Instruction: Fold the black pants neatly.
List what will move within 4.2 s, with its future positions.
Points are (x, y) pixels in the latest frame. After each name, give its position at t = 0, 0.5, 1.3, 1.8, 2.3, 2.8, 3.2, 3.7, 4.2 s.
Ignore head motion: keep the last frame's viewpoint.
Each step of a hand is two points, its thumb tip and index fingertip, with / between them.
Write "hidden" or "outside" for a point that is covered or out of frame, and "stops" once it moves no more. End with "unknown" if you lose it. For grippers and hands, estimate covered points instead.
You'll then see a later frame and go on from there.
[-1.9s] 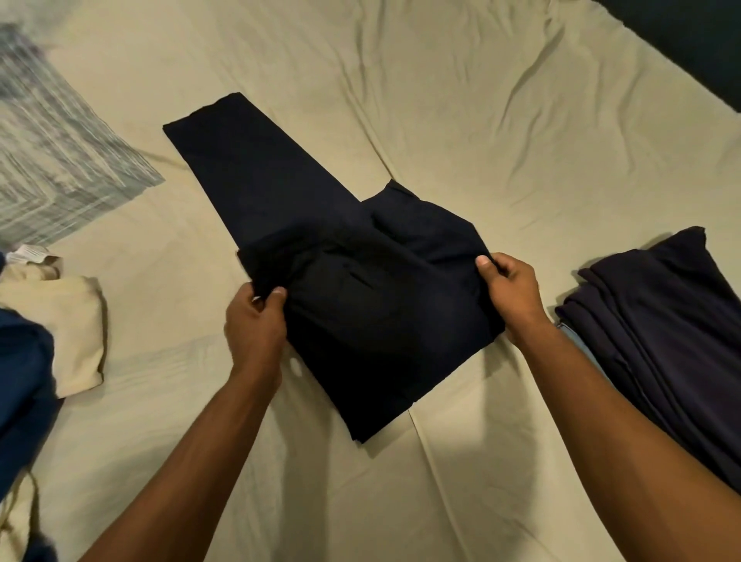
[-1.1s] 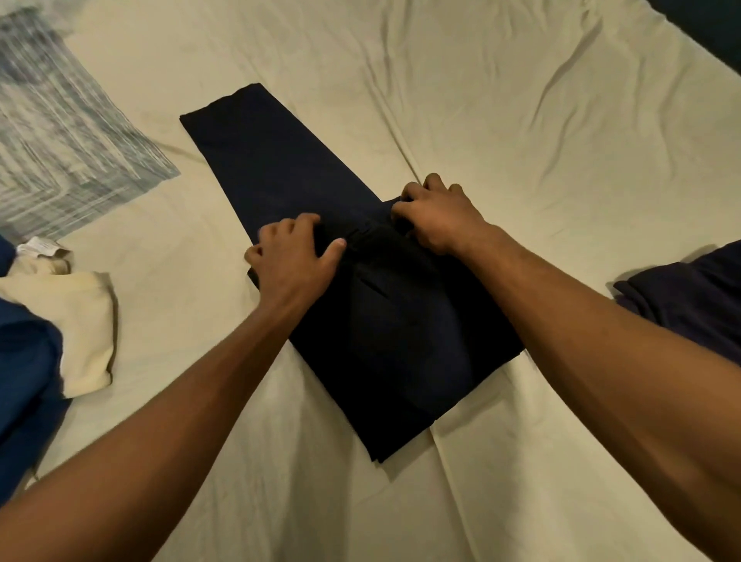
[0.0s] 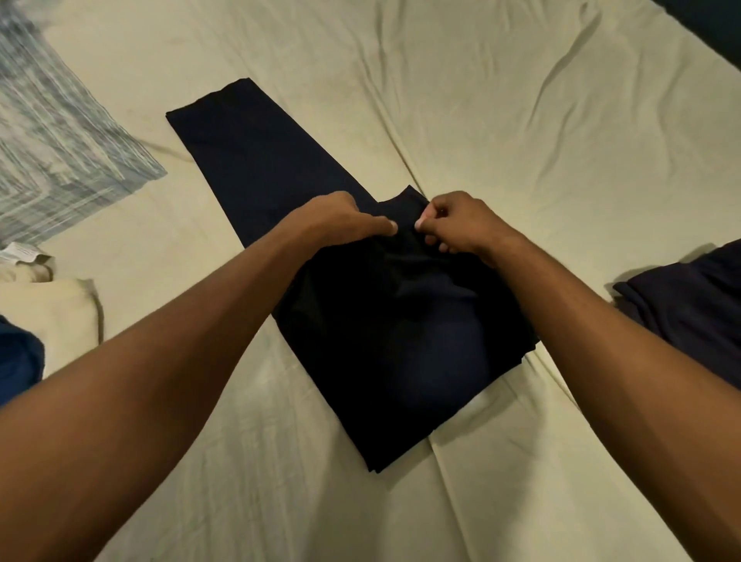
left hand: (398, 221)/(361, 239) (409, 180)/(411, 178) (411, 183)/(391, 180) (411, 163)/(380, 155) (392, 178)/(369, 190) (401, 240)/(396, 202) (356, 212)/(322, 221) (331, 207)/(297, 220) (358, 251)/(353, 209)
right hand: (420, 224)/(422, 230) (449, 186)/(411, 231) (431, 224)/(442, 236) (437, 217)/(443, 224) (442, 213)/(443, 224) (439, 225)/(444, 228) (443, 221)/(446, 229) (418, 216)/(425, 223) (386, 240)/(387, 203)

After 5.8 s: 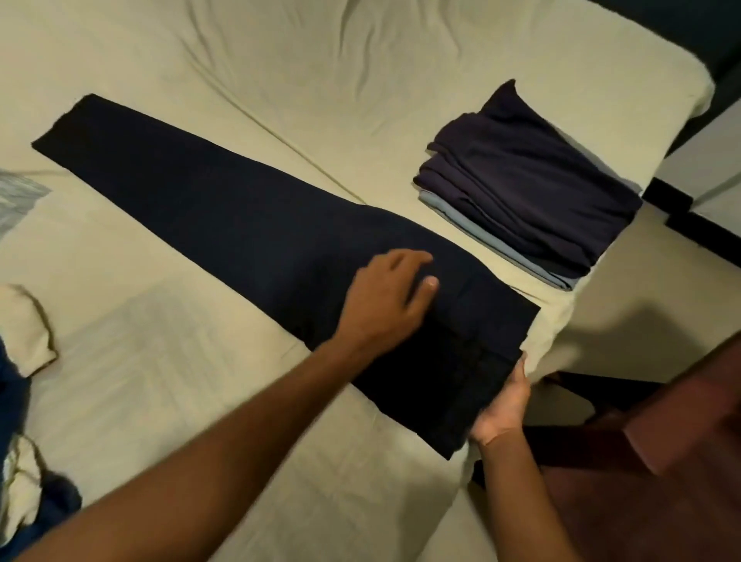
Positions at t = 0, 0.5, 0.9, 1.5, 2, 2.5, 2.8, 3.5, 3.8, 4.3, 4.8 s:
black pants: (324, 261) (330, 257) (336, 253) (336, 253) (336, 253) (313, 245) (379, 258) (401, 278) (398, 274) (384, 276) (406, 319)
left hand: (435, 277)/(429, 257) (405, 317)/(394, 268) (399, 324)/(392, 277) (215, 204)/(208, 179) (97, 135)/(60, 123) (60, 92)/(48, 86) (244, 186)/(233, 181) (239, 237)/(225, 206) (197, 210)/(166, 204) (170, 184)/(171, 185) (377, 228)/(377, 230)
right hand: (520, 346)/(470, 328) (501, 341)/(505, 319) (457, 310)/(473, 279) (242, 243)/(249, 209) (162, 201)/(176, 168) (170, 180)/(187, 161) (294, 169)/(267, 182) (337, 253)/(346, 267) (339, 254)/(353, 265) (333, 242)/(354, 236) (473, 219)/(419, 217)

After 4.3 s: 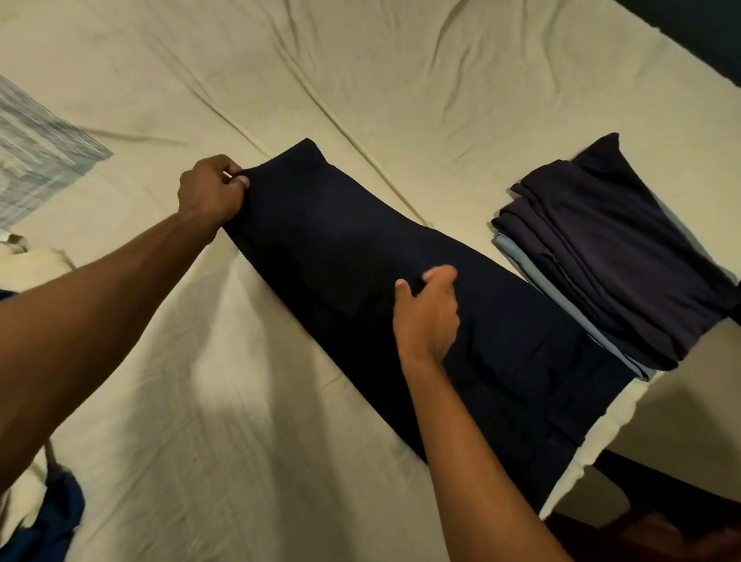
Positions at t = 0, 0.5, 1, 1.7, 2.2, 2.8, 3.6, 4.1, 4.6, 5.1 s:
black pants: (434, 313) (482, 396) (471, 359) (491, 391) (517, 406) outside outside (386, 323) stops
left hand: (241, 177)/(241, 178) (510, 309)/(504, 308) (539, 522)/(553, 506) (451, 316)/(402, 292) (466, 327)/(432, 320) (681, 171)/(640, 172) (619, 230)/(610, 193) (485, 279)/(453, 239) (197, 391)/(186, 352) outside
right hand: (403, 277)/(426, 274) (613, 315)/(530, 287) (572, 424)/(571, 413) (553, 412)/(559, 426) (592, 424)/(588, 406) outside (707, 287)/(714, 291) (611, 289)/(652, 276) (270, 372)/(290, 349) outside/(22, 454)

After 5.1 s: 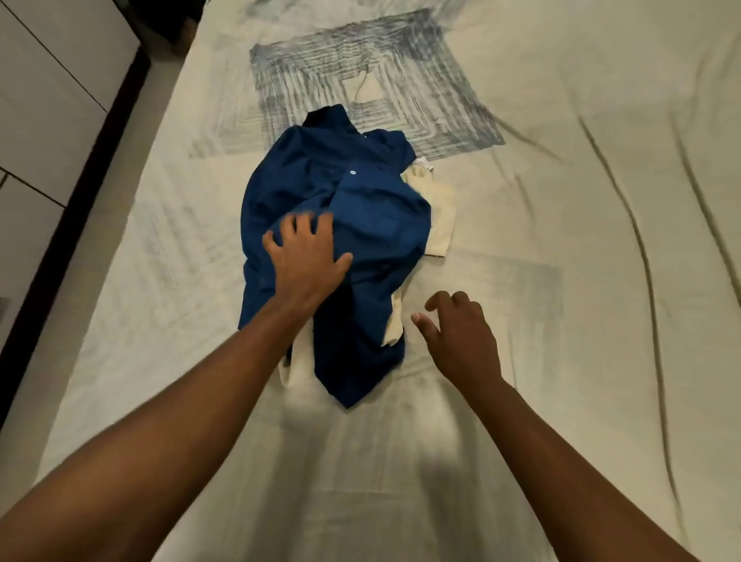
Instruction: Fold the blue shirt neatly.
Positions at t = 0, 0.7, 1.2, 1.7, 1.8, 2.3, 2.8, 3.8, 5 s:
blue button-up shirt: (336, 243) (368, 273) (417, 342) (420, 344) (424, 340) (502, 346) outside hidden outside
left hand: (341, 253)/(325, 229) (481, 371)/(471, 386) (428, 254)/(424, 247) (447, 220)/(441, 219) (481, 228)/(476, 226) (699, 185)/(714, 189) unknown
right hand: (418, 310)/(431, 306) (465, 300)/(455, 295) (523, 424)/(527, 431) (533, 345)/(559, 322) (536, 330)/(558, 289) (599, 307)/(592, 275) unknown

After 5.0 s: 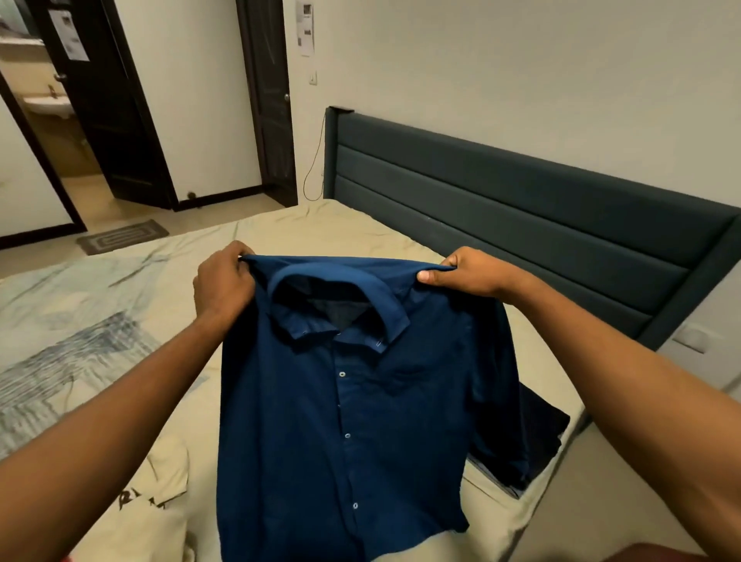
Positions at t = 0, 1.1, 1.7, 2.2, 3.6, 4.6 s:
blue button-up shirt: (353, 406) (313, 243) (367, 423) (385, 444) (379, 447) (372, 438)
left hand: (234, 263)/(250, 257) (261, 177)/(243, 188) (367, 537)/(356, 535) outside (278, 455)/(274, 471) (255, 381)/(252, 379)
right hand: (414, 277)/(444, 297) (394, 202)/(402, 210) (455, 448)/(459, 443) (490, 476)/(480, 464) (306, 479)/(314, 474) (303, 420)/(307, 425)

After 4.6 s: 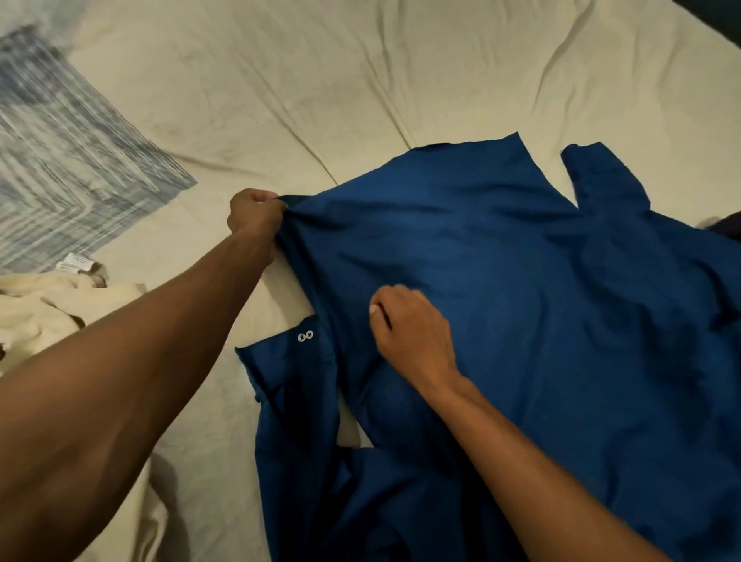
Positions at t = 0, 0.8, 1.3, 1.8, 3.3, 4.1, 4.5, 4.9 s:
blue button-up shirt: (498, 348) (494, 357) (474, 342) (464, 330) (488, 351) (480, 342) (477, 329) (473, 327)
left hand: (279, 201)/(274, 196) (344, 256)/(367, 241) (283, 204)/(271, 216) (279, 195)/(274, 181) (424, 209)/(405, 181) (389, 178)/(380, 179) (392, 153)/(384, 159) (388, 156)/(380, 164)
right hand: (375, 302)/(380, 310) (468, 227)/(428, 234) (392, 200)/(386, 201) (399, 194)/(393, 199) (456, 206)/(445, 203) (413, 181)/(427, 175) (433, 149)/(434, 156) (429, 152)/(426, 153)

